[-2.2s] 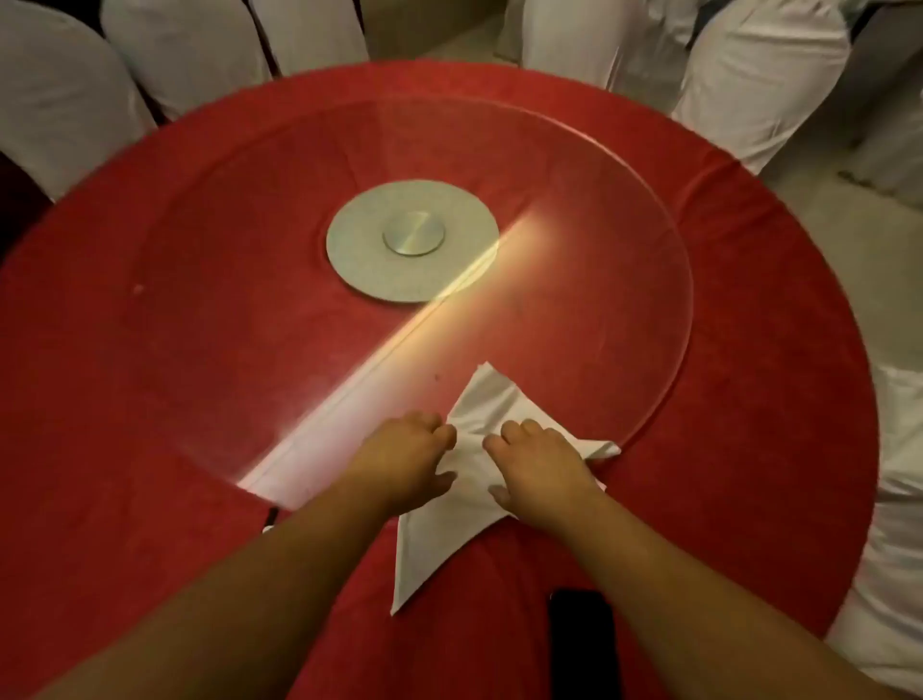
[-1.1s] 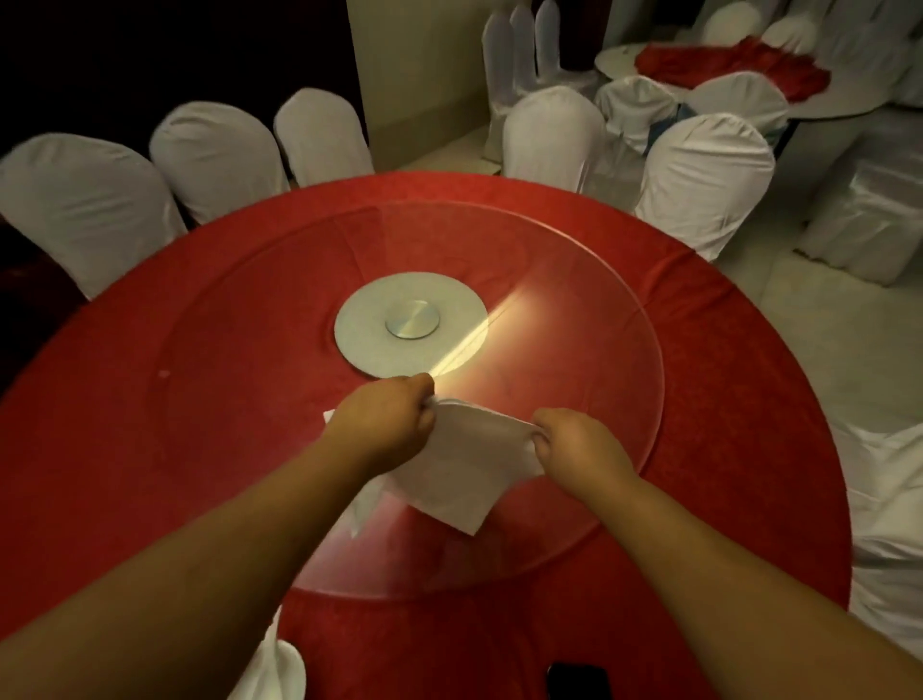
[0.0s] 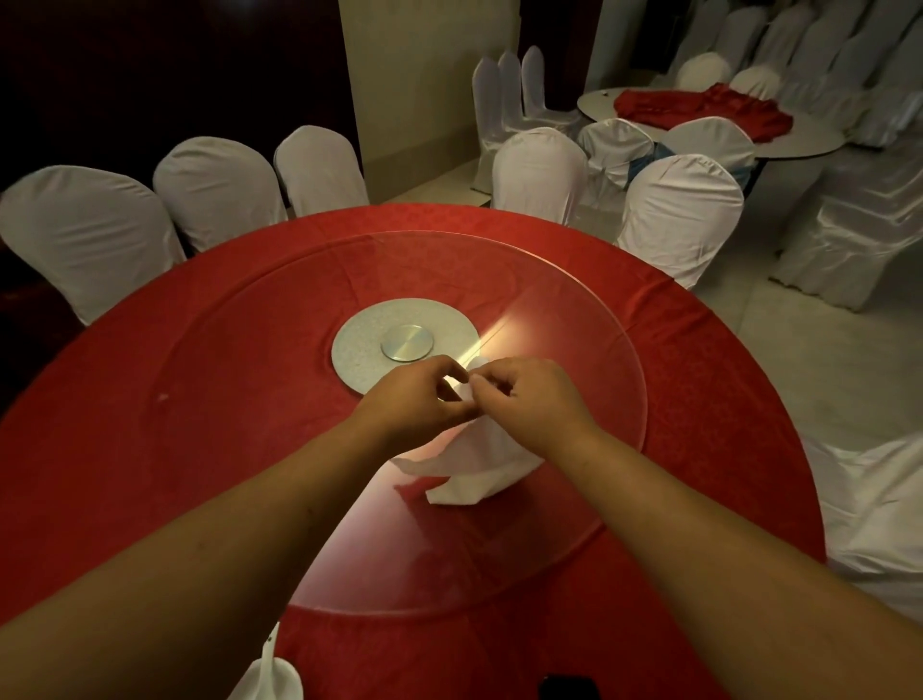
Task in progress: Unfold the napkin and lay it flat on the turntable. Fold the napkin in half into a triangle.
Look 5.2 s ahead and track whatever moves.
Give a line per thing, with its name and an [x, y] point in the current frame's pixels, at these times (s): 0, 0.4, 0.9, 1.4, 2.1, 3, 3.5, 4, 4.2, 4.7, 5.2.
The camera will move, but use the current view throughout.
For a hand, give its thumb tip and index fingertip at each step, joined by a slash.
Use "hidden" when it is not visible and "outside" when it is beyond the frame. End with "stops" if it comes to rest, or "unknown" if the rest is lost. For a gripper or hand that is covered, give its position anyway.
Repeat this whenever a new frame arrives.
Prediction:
white cloth napkin: [473, 455] [473, 446] [480, 422] [448, 434] [468, 444] [408, 151] [445, 396] [461, 442] stops
left hand: [489, 401]/[469, 378] [479, 374]/[467, 367] [418, 319]/[417, 323] [379, 330]/[400, 320] [402, 375]/[421, 377] [281, 79]/[244, 72] [366, 480]/[370, 480] [396, 572]/[399, 555] [383, 572]/[386, 557] [388, 570]/[385, 569] [401, 575]/[393, 568]
right hand: [480, 379]/[469, 386] [496, 380]/[477, 345] [543, 382]/[548, 384] [523, 358]/[512, 369] [514, 402]/[525, 407] [592, 117]/[579, 113] [589, 395]/[569, 378] [604, 490]/[585, 485] [599, 489]/[584, 472] [567, 511]/[556, 496] [456, 560]/[451, 547]

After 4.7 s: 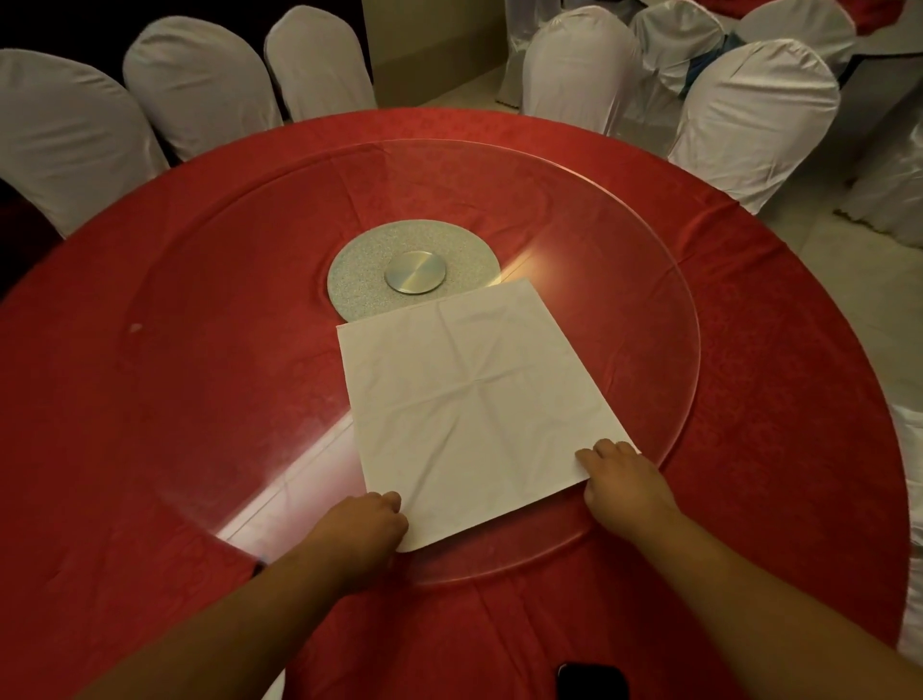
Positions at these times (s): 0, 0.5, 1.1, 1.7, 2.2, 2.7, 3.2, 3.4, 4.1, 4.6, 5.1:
white cloth napkin: [476, 400] [471, 398] [464, 393] [478, 364] [494, 342] [491, 340] [488, 341] [480, 338] [481, 335] [464, 370] [474, 370]
left hand: [382, 538]/[380, 536] [398, 544]/[389, 535] [416, 488]/[412, 483] [410, 372]/[379, 340] [425, 366]/[406, 332] [424, 365]/[405, 336] [423, 365]/[404, 335] [421, 367]/[402, 337] [385, 355]/[388, 352] [375, 440]/[364, 433] [359, 441]/[345, 403]
right hand: [598, 480]/[584, 460] [462, 532]/[457, 515] [429, 527]/[439, 503] [514, 339]/[515, 341] [538, 283]/[523, 276] [524, 283]/[523, 282] [537, 288]/[546, 283] [512, 315]/[519, 294] [531, 385]/[523, 377] [615, 411]/[609, 402] [387, 447]/[395, 402]

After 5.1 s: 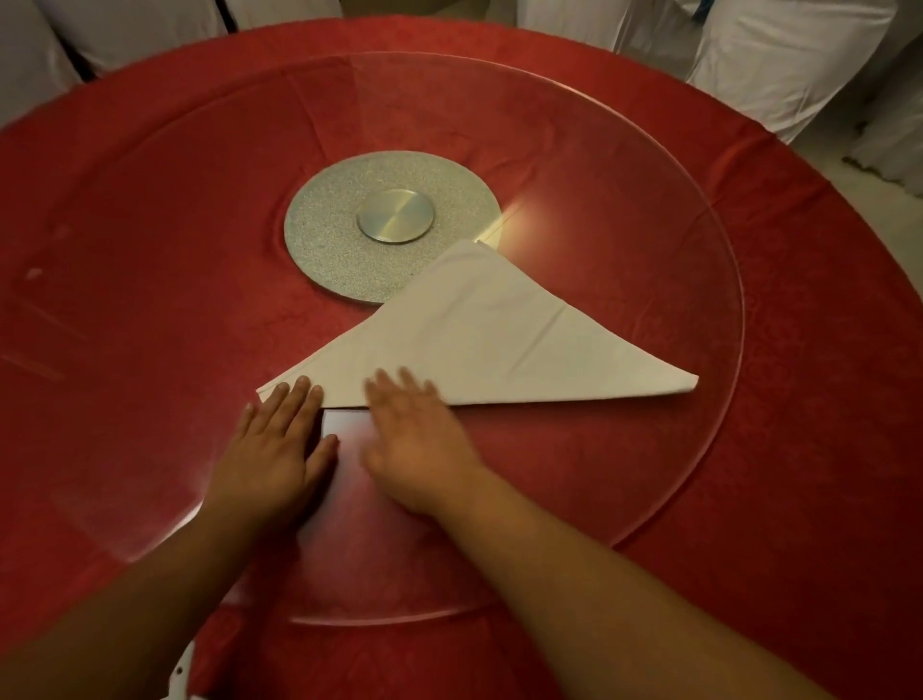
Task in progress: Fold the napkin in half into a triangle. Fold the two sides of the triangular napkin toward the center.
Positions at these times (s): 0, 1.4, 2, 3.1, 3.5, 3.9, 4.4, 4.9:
white cloth napkin: [476, 339] [479, 342] [476, 386] [463, 432] [466, 429] [466, 420] [463, 423] [483, 421]
left hand: [330, 434]/[311, 384] [319, 386]/[307, 386] [312, 449]/[291, 450] [339, 455]/[321, 451] [329, 471]/[319, 470] [326, 452]/[297, 471] [290, 472]/[252, 486] [263, 493]/[247, 485]
right hand: [367, 442]/[375, 382] [649, 374]/[651, 372] [657, 413]/[671, 411] [477, 328]/[478, 329] [481, 330]/[483, 327] [481, 318]/[488, 314] [491, 321]/[510, 312] [319, 449]/[304, 439]

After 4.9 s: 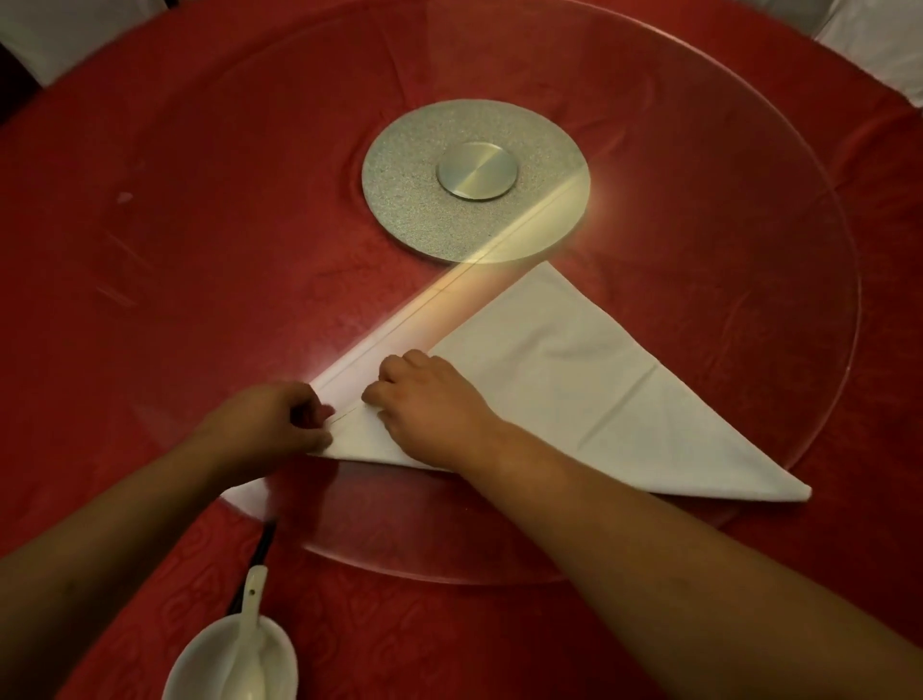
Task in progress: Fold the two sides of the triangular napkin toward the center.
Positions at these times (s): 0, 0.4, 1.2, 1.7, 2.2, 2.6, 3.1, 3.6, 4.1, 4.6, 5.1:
white cloth napkin: [555, 397] [553, 402] [543, 396] [533, 400] [545, 400] [558, 395] [569, 390] [527, 397] [512, 395] [509, 393] [503, 392]
left hand: [329, 439]/[315, 430] [338, 449]/[323, 437] [316, 414]/[312, 422] [306, 415]/[287, 417] [320, 423]/[302, 426] [348, 435]/[319, 439] [364, 458]/[336, 450] [366, 462]/[353, 458] [349, 473]/[351, 464] [356, 447]/[347, 461] [338, 466]/[336, 461]
right hand: [387, 404]/[372, 392] [365, 403]/[357, 396] [357, 392]/[356, 391] [314, 449]/[332, 390] [653, 466]/[680, 422] [767, 452]/[829, 461] [786, 423]/[791, 422] [420, 457]/[417, 445] [375, 471]/[378, 466] [373, 469]/[379, 466] [360, 455]/[361, 455]

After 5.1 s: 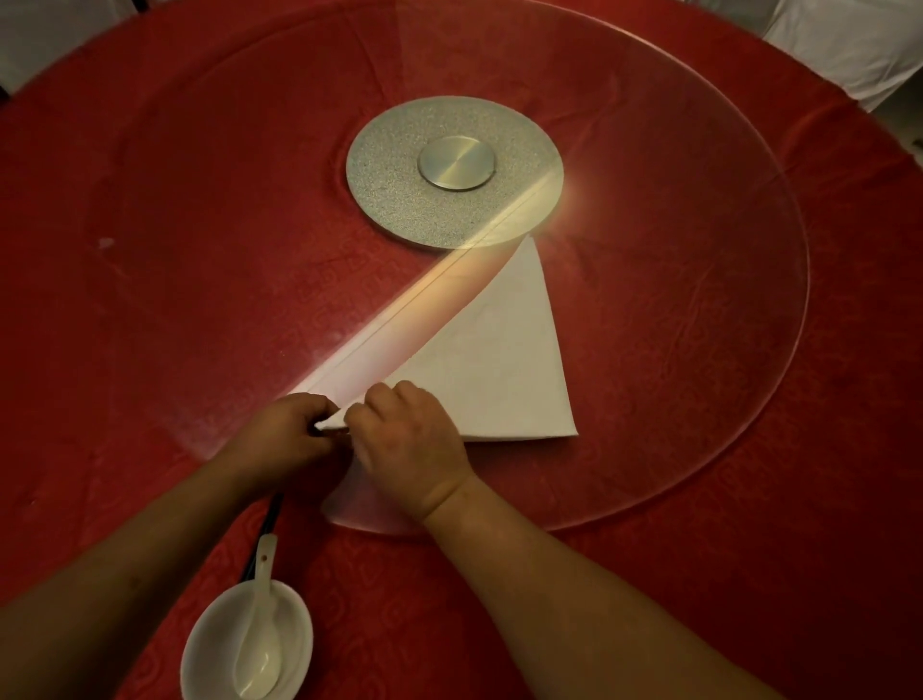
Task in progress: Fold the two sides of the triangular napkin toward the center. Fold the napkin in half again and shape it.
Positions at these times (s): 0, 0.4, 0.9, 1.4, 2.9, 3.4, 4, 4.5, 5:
white cloth napkin: [495, 361] [495, 363] [490, 364] [493, 360] [526, 324] [526, 314] [522, 346] stops
left hand: [342, 439]/[340, 434] [343, 442]/[345, 432] [343, 437]/[338, 431] [329, 383]/[331, 408] [491, 373]/[479, 321] [491, 370]/[478, 324] [495, 360]/[479, 322] stops
right hand: [364, 423]/[365, 423] [383, 432]/[382, 430] [368, 442]/[379, 439] [393, 418]/[396, 417] [552, 256]/[556, 263] [532, 233]/[536, 244] [584, 293]/[584, 291] [580, 282]/[584, 277] [586, 290]/[599, 287]

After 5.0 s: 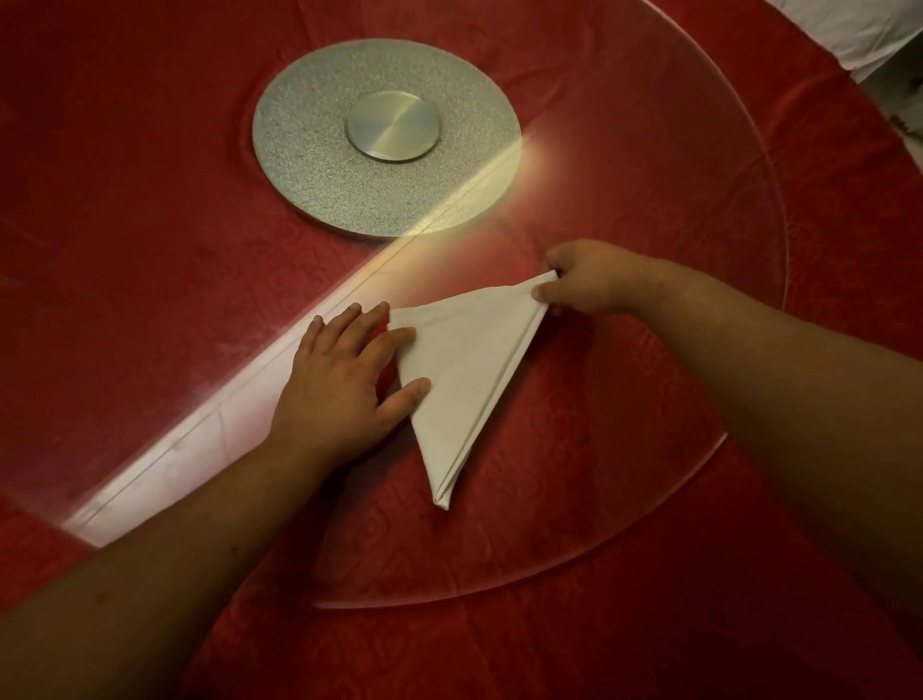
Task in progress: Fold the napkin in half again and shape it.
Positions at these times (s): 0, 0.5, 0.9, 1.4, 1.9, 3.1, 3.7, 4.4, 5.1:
white cloth napkin: [461, 364] [460, 369] [469, 362] [470, 361] [471, 361] [482, 356] [483, 357] [493, 351] [427, 341]
left hand: [422, 379]/[406, 331] [446, 403]/[409, 330] [449, 398]/[415, 330] [452, 400]/[417, 331] [453, 399]/[415, 318] [479, 350]/[456, 288] [497, 302]/[478, 289] [475, 322]/[461, 295] [384, 372]/[391, 325]
right hand: [538, 294]/[552, 292] [513, 369]/[513, 316] [464, 523]/[450, 447] [528, 340]/[535, 292] [541, 295]/[547, 296] [544, 298]/[554, 294] [551, 291]/[569, 280] [538, 287]/[578, 253] [406, 435]/[426, 363]

